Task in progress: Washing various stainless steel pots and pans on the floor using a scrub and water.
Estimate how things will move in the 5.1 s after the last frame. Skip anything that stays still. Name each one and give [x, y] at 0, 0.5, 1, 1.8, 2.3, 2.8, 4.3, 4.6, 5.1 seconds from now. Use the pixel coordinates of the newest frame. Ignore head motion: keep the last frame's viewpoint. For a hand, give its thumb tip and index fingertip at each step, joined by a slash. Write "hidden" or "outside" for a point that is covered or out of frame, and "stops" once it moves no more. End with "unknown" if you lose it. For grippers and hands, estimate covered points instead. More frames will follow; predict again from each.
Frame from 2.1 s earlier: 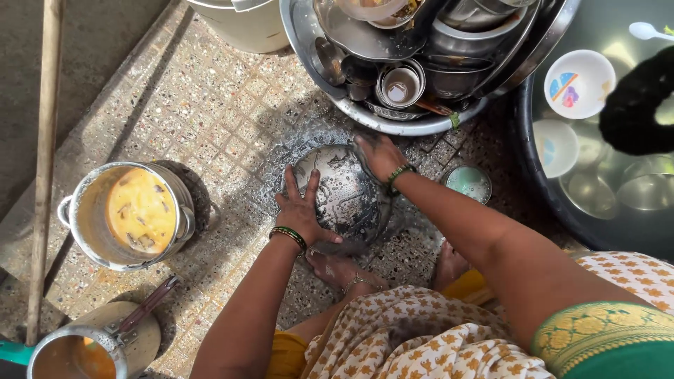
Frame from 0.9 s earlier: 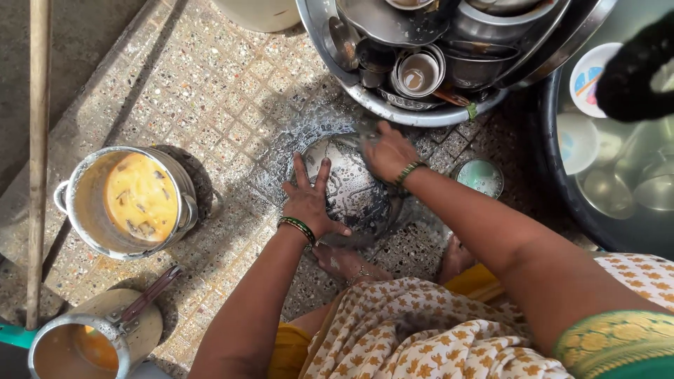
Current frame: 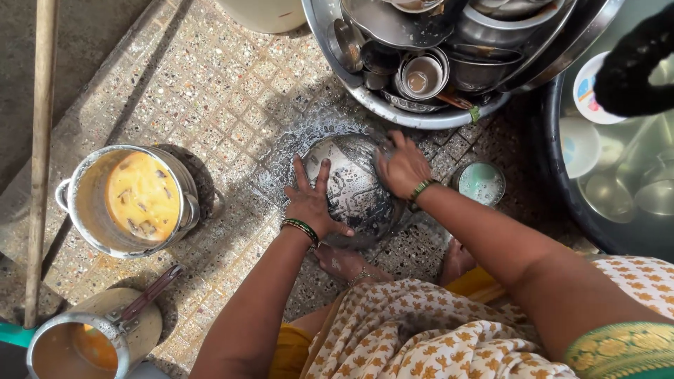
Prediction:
green and yellow scrub pad: [388, 154] hidden hidden [374, 141] [356, 143] hidden [391, 172] [385, 166] [363, 142]
left hand: [351, 238]/[325, 160] [350, 236]/[322, 157] [348, 238]/[322, 158] [346, 239]/[321, 161] [348, 239]/[321, 161] [350, 239]/[325, 161] [337, 195]/[292, 160] [348, 242]/[311, 173] [347, 246]/[310, 174]
right hand: [376, 152]/[392, 136] [346, 194]/[340, 154] [351, 214]/[346, 174] [363, 149]/[363, 132] [343, 141]/[355, 134] [339, 148]/[341, 119] [394, 157]/[397, 151] [385, 150]/[384, 146] [346, 151]/[350, 132]

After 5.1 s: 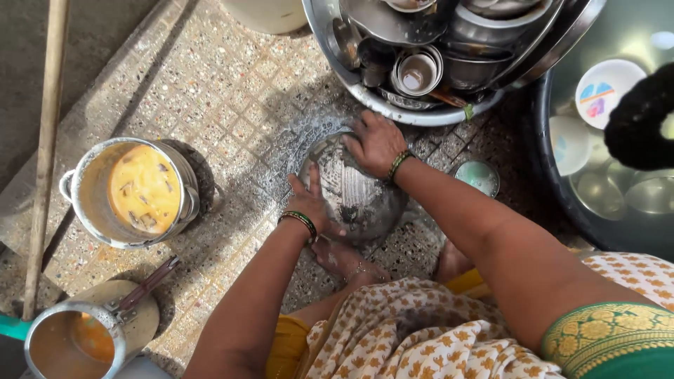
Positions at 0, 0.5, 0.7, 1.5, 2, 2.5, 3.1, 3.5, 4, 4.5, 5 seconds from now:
green and yellow scrub pad: [360, 135] [360, 186] [360, 207] [368, 166] [373, 138] [385, 159] [385, 146] [425, 169] [423, 210] stops
grey steel wool scrubber: hidden hidden hidden hidden hidden hidden hidden hidden [509, 228] [480, 216] [475, 181]
right hand: [342, 144]/[347, 125] [337, 133]/[338, 101] [354, 238]/[338, 207] [344, 156]/[343, 121] [361, 158]/[359, 131] [368, 151]/[363, 128] [372, 146]/[373, 130] [418, 168]/[425, 172] [520, 252]/[532, 240] [497, 233]/[488, 202] [480, 193]/[477, 176]

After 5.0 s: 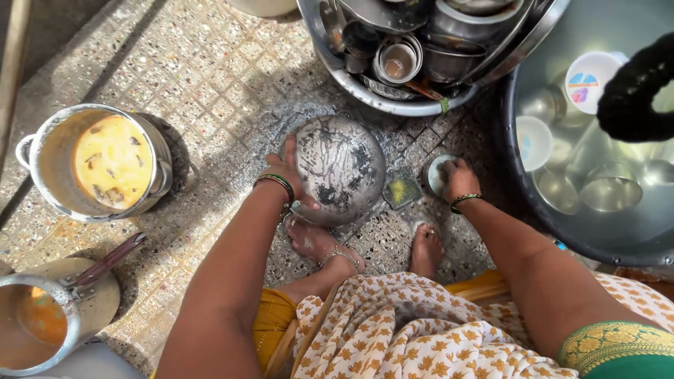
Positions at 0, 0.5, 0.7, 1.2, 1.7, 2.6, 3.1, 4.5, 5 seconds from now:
round steel pan: [334, 169] [334, 165] [331, 169] [331, 170] [333, 168] [332, 169] [332, 167] [311, 170] [322, 175]
grey steel wool scrubber: [444, 172] [345, 174] [339, 108] [343, 115] hidden hidden hidden hidden hidden
left hand: [316, 211]/[285, 133] [321, 208]/[286, 133] [319, 208]/[289, 133] [321, 211]/[286, 135] [320, 213]/[283, 137] [320, 212]/[284, 135] [319, 212]/[284, 134] [319, 181]/[270, 126] [326, 220]/[287, 146]
right hand: [449, 183]/[446, 166] [331, 190]/[334, 173] [330, 123]/[331, 103] [336, 133]/[336, 107] [324, 127]/[321, 100] [341, 119]/[347, 95] [358, 148]/[367, 117] [327, 142]/[330, 114] [322, 169]/[313, 130]

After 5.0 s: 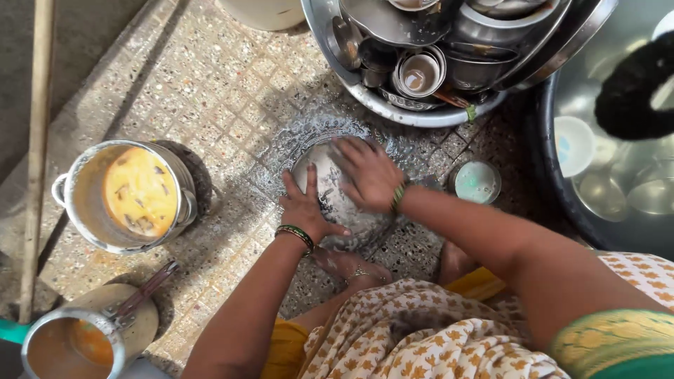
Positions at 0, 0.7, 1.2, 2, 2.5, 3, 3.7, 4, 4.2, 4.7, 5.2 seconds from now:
left hand: [349, 237]/[307, 164] [349, 238]/[309, 161] [349, 237]/[309, 160] [348, 235]/[310, 157] [343, 201]/[286, 171] [343, 224]/[301, 155] [340, 242]/[313, 164] [344, 235]/[291, 164] stops
right hand: [343, 187]/[332, 149] [363, 171]/[367, 140] [363, 156]/[363, 131] [365, 159]/[370, 134] [381, 150]/[389, 150] [351, 178]/[357, 146] [333, 183]/[322, 151] [343, 206]/[336, 165] [337, 180]/[327, 150] [328, 182]/[315, 153] [346, 163]/[342, 133]

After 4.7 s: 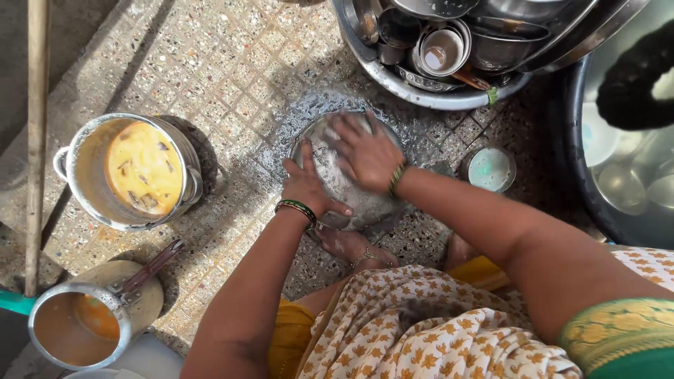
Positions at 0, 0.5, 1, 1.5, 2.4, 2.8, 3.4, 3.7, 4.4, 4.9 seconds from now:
round steel pan: [347, 169] [349, 173] [348, 175] [350, 168] [360, 175] stops
left hand: [350, 220]/[301, 142] [351, 219]/[300, 141] [351, 221]/[301, 144] [359, 204]/[299, 153] [359, 226]/[316, 149] [357, 224]/[314, 147] [363, 226]/[318, 150] stops
right hand: [336, 165]/[324, 134] [356, 146]/[353, 114] [352, 141]/[349, 108] [367, 114]/[369, 98] [338, 137]/[329, 111] [351, 185]/[334, 160] [339, 136]/[335, 117] [369, 203]/[357, 168] [353, 149]/[343, 121] [366, 136]/[371, 113]

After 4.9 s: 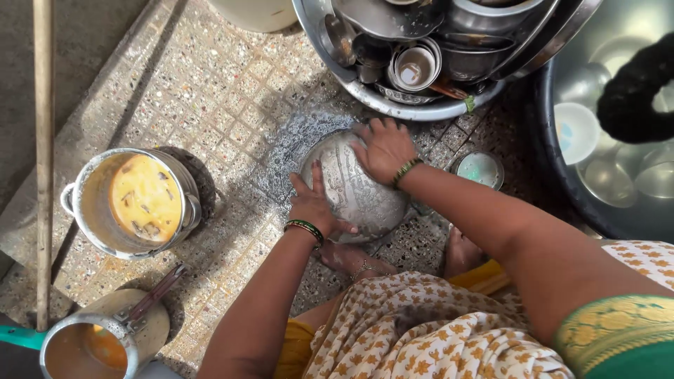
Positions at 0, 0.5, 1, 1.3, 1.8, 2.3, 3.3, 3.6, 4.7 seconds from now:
right hand: [353, 145]/[356, 122] [354, 138]/[354, 107] [349, 132]/[345, 100] [351, 152]/[342, 123] [353, 140]/[354, 114] [343, 142]/[340, 131] [337, 137]/[340, 132] [349, 210]/[334, 178] [356, 183]/[344, 152]

